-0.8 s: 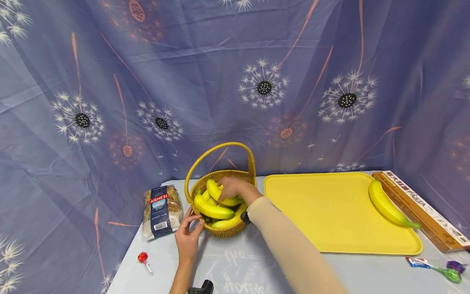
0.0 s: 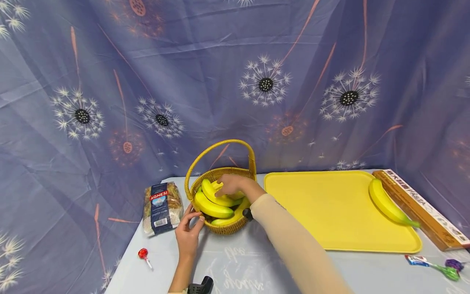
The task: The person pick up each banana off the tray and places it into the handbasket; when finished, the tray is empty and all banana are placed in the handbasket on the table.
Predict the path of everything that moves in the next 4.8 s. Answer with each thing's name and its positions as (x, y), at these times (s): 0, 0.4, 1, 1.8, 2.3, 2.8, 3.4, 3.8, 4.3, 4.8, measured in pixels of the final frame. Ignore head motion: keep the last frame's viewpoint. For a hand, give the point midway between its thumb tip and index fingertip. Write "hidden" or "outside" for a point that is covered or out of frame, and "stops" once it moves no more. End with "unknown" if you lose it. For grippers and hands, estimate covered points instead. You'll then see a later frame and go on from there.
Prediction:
yellow banana: (386, 206) (386, 206) (386, 206) (386, 206) (382, 204) (363, 202) (315, 193) (286, 188) (255, 189) (239, 183)
right hand: (215, 190) (226, 179) (283, 178) (375, 191) (385, 205) (367, 202) (320, 191) (291, 190) (262, 193) (239, 183)

